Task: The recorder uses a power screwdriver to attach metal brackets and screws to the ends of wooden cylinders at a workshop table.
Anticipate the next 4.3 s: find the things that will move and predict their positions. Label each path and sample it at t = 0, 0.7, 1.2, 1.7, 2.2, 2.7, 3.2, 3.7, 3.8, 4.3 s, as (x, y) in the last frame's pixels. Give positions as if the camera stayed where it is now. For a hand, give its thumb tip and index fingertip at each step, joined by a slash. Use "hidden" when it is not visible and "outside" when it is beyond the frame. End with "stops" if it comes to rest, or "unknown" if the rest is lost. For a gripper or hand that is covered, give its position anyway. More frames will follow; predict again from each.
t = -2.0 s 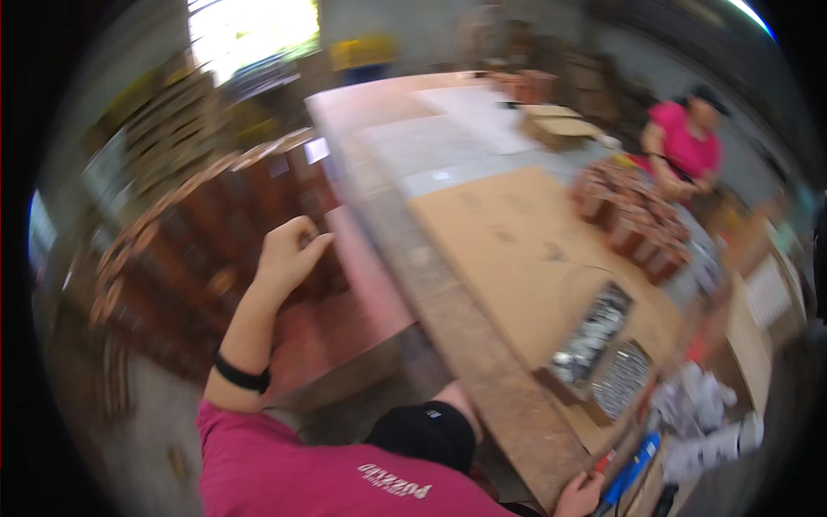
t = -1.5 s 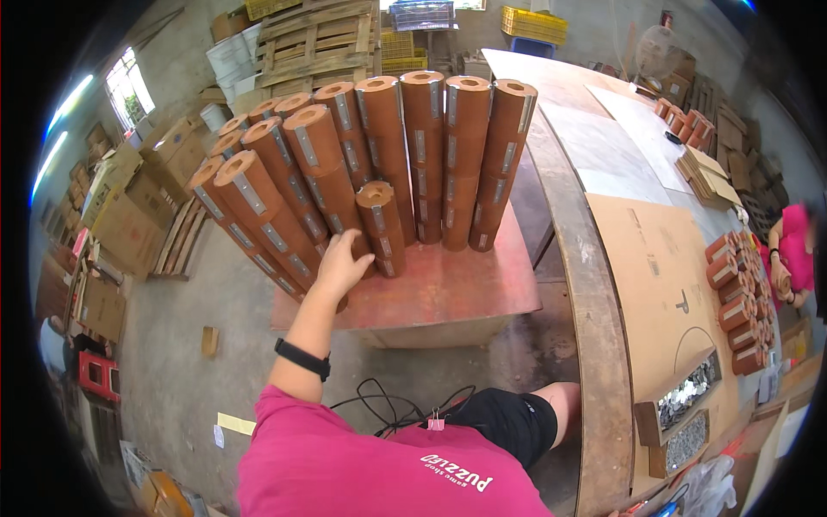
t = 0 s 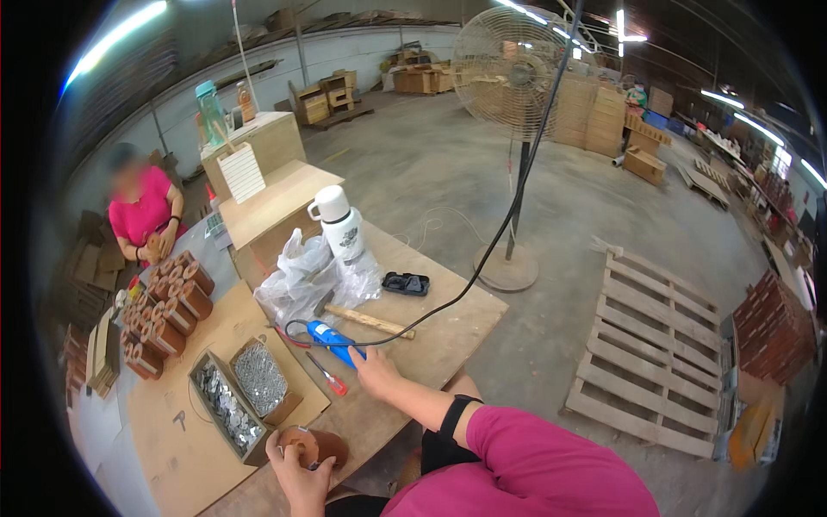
blue power screwdriver: (336, 344) (348, 352) (348, 352) (344, 331) (350, 330) (341, 329) (347, 330) (344, 327) (346, 328) (334, 338)
left hand: (333, 468)/(302, 453) (351, 467)/(290, 450) (352, 469)/(307, 457) (352, 461)/(308, 449) (357, 460)/(314, 448) (330, 466)/(287, 445) (239, 417)/(236, 412) (244, 417)/(234, 410) (243, 410)/(233, 404) (264, 443)/(259, 438)
right hand: (364, 371)/(353, 348) (361, 411)/(362, 401) (368, 411)/(370, 407) (366, 373)/(360, 356) (355, 356)/(361, 325) (342, 349)/(351, 330) (345, 350)/(356, 329) (342, 349)/(353, 330) (345, 350)/(358, 334) (339, 354)/(348, 340)

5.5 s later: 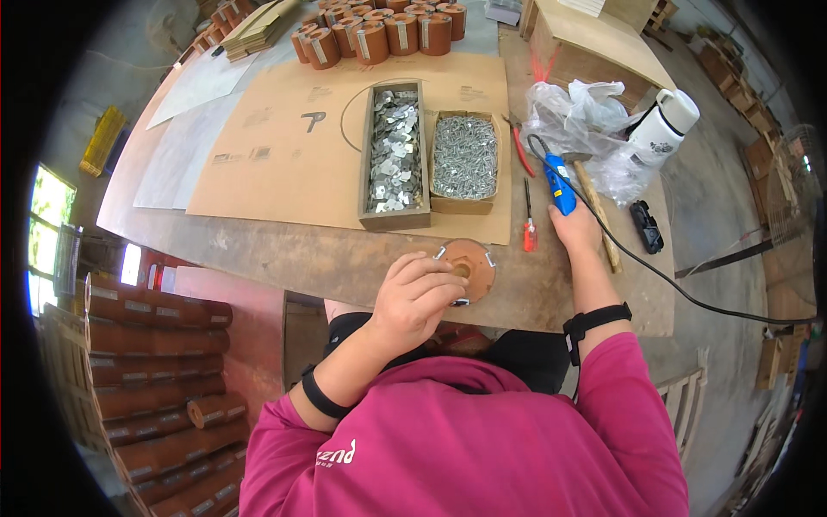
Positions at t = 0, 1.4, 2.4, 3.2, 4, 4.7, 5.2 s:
blue power screwdriver: (561, 186) (561, 186) (561, 185) (584, 209) (645, 328) (651, 330) (633, 239)
small metal bracket: (463, 278) (463, 295) stops
small silver screw: hidden hidden hidden (454, 226) (462, 319) (474, 330) hidden
left hand: (448, 294)/(459, 289) (462, 306)/(462, 282) (470, 188)/(466, 171) (446, 227)/(456, 224) (447, 321)/(454, 313) (466, 335)/(471, 329) (459, 305)/(470, 285)
right hand: (554, 209)/(572, 201) (555, 207)/(575, 200) (554, 206)/(574, 201) (573, 194)/(586, 192) (674, 346)/(694, 239) (651, 362)/(674, 229) (507, 264)/(561, 176)

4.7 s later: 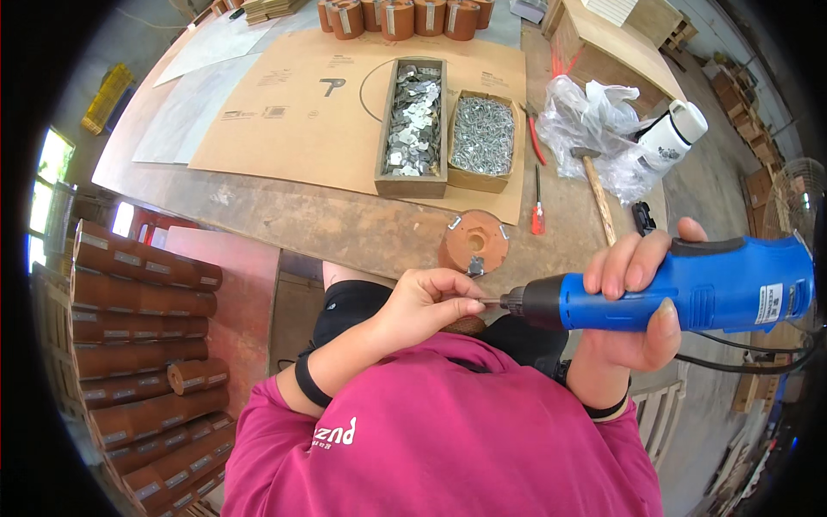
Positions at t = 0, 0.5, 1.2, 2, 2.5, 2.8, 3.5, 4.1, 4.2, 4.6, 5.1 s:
brown wooden cylinder: (476, 243) (478, 236) hidden hidden (469, 252) (483, 237) (482, 243) (487, 242) (489, 240) (481, 242) (478, 222)
blue power screwdriver: (672, 292) (655, 211) (517, 145) (482, 126) (572, 157) (646, 193) (613, 202) (614, 199) (611, 199) (620, 211) (627, 223)
small metal bracket: (476, 266) (474, 268) hidden hidden hidden (480, 261) (474, 265) (467, 244) (466, 240) (462, 227) hidden
left hand: (475, 306)/(480, 300) (468, 276)/(483, 256) (468, 283)/(469, 242) (467, 269)/(466, 237) (479, 275)/(471, 243) (481, 277)/(480, 243) (471, 277)/(481, 253) (492, 278)/(480, 242) (487, 274)/(482, 241) (486, 282)/(476, 250) (478, 250)/(473, 209)
right hand: (674, 320)/(691, 205) (539, 224)/(594, 149) (464, 209)/(491, 150) (466, 195)/(485, 141) (503, 204)/(535, 156) (605, 184)/(631, 160) (580, 200)/(597, 195) (580, 199)/(597, 194) (578, 200)/(597, 195) (593, 205)/(612, 199) (604, 214)/(627, 202)

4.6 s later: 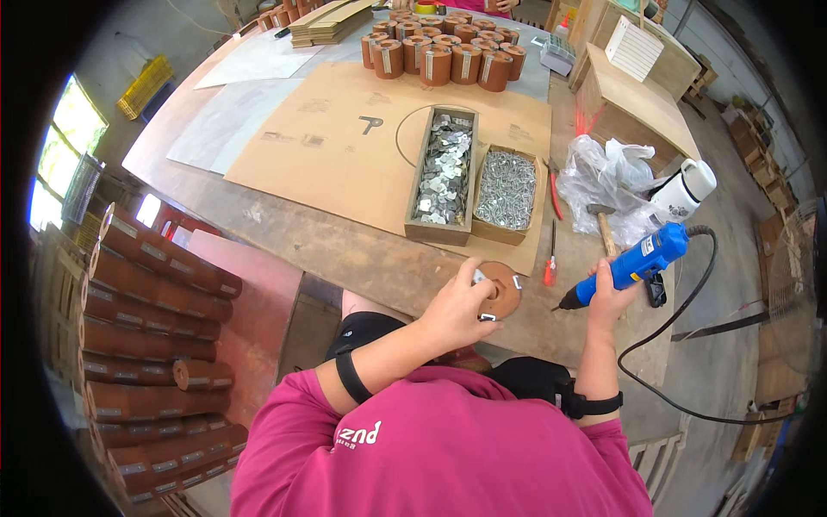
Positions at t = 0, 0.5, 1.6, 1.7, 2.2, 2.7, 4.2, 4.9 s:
brown wooden cylinder: (495, 291) (495, 272) (489, 276) (489, 276) (497, 274) (497, 273) (490, 276) (489, 276)
small metal bracket: (479, 277) hidden (475, 259) stops
left hand: (496, 327)/(490, 297) (492, 298)/(491, 260) (466, 187)/(464, 182) (485, 212)/(486, 205) (487, 295)/(498, 283) (482, 303)/(491, 279) (483, 310)/(485, 290) (503, 213)/(504, 195)

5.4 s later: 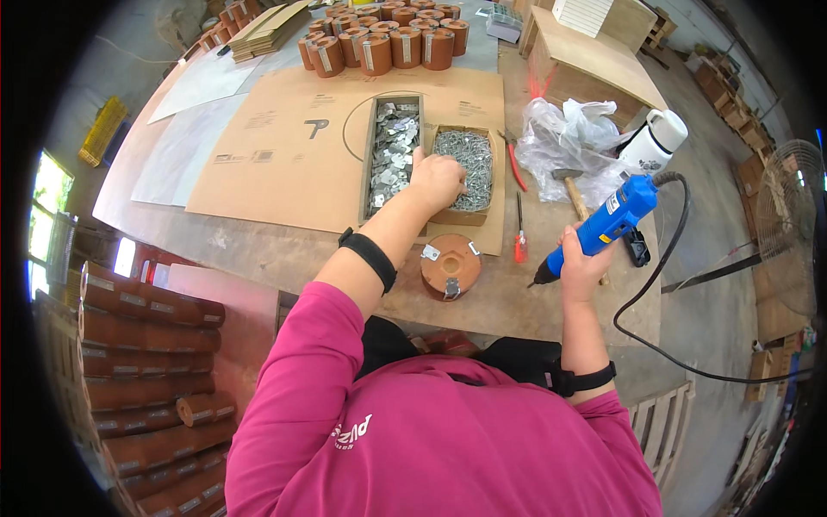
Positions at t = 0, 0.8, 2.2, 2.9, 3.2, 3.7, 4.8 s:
blue power screwdriver: (602, 226) (604, 235) (636, 286) (597, 191) (584, 193) (580, 192) (539, 170)
small silver screw: hidden (464, 187) (462, 290) hidden hidden hidden hidden
left hand: (463, 191)/(456, 186) (454, 199)/(459, 192) (457, 296)/(453, 291) (441, 298)/(462, 276) (441, 294)/(458, 273) (449, 299)/(459, 274) (473, 287)/(456, 259)
right hand: (570, 230)/(591, 222) (581, 227)/(602, 220) (614, 293)/(653, 199) (496, 224)/(544, 153) (484, 222)/(530, 157) (470, 236)/(509, 177) (452, 222)/(478, 179)

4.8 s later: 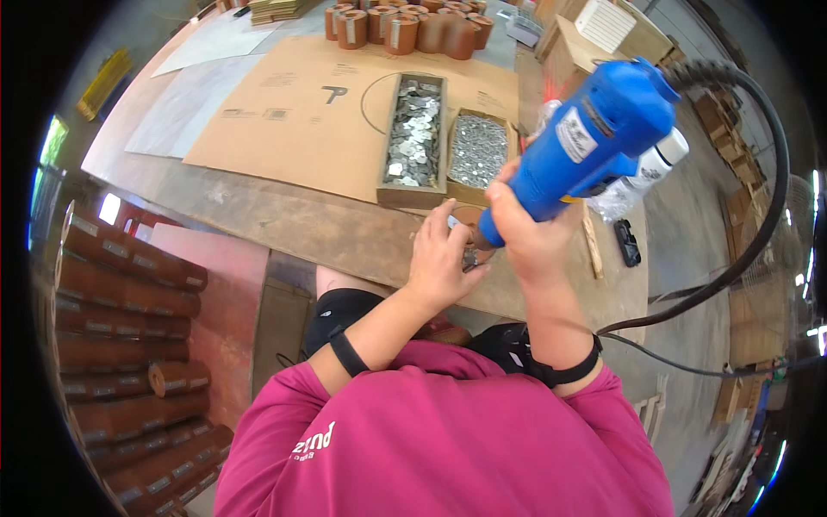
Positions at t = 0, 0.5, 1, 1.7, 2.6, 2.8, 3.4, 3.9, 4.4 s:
blue power screwdriver: (579, 149) (585, 160) (615, 235) (594, 228) (603, 234) (602, 234) (608, 238) (605, 230) (607, 230)
small metal bracket: (452, 222) (452, 222) (461, 233) (493, 231) (495, 223) stops
small metal bracket: (469, 260) (466, 255) (468, 266) hidden (462, 208) stops
small metal bracket: hidden hidden hidden hidden hidden hidden (443, 212) (454, 237) (463, 260)
left hand: (481, 265)/(470, 235) (479, 266)/(465, 233) (480, 281)/(470, 249) (467, 274)/(467, 242) (393, 155)/(400, 149) (398, 154)/(401, 149) (433, 218)/(432, 208) (455, 262)/(466, 248) (458, 272)/(469, 247)
right hand: (494, 185)/(523, 149) (510, 190)/(543, 145) (587, 229)/(611, 222) (568, 228)/(585, 216) (571, 231)/(600, 213) (574, 232)/(602, 218) (580, 232)/(603, 219) (571, 227)/(598, 210) (574, 224)/(600, 209)

